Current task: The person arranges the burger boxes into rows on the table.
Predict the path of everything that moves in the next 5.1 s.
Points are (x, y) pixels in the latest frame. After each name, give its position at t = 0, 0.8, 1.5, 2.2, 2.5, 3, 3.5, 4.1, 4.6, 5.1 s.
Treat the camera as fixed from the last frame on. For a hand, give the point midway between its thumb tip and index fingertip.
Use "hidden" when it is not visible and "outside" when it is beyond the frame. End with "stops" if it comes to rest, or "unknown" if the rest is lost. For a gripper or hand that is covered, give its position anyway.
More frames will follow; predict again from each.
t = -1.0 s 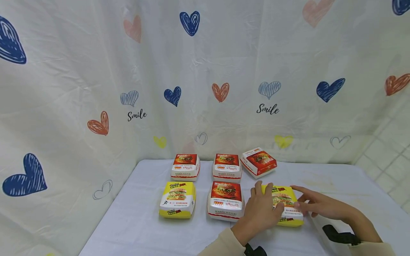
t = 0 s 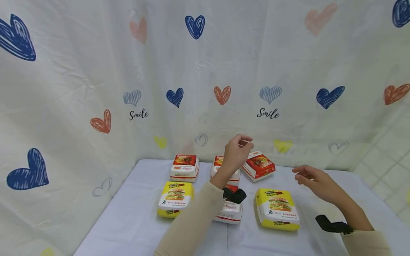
red and white burger box: (258, 166) (259, 165) (261, 165) (265, 169) (265, 169) (266, 170) (266, 170) stops
left hand: (259, 143) (265, 166) (265, 168) (264, 167) (265, 166) (266, 171) (266, 172) (268, 169) (270, 171) (270, 172)
right hand: (299, 175) (281, 164) (277, 167) (283, 169) (283, 167) (280, 163) (280, 166) (283, 171) (284, 173) (286, 172)

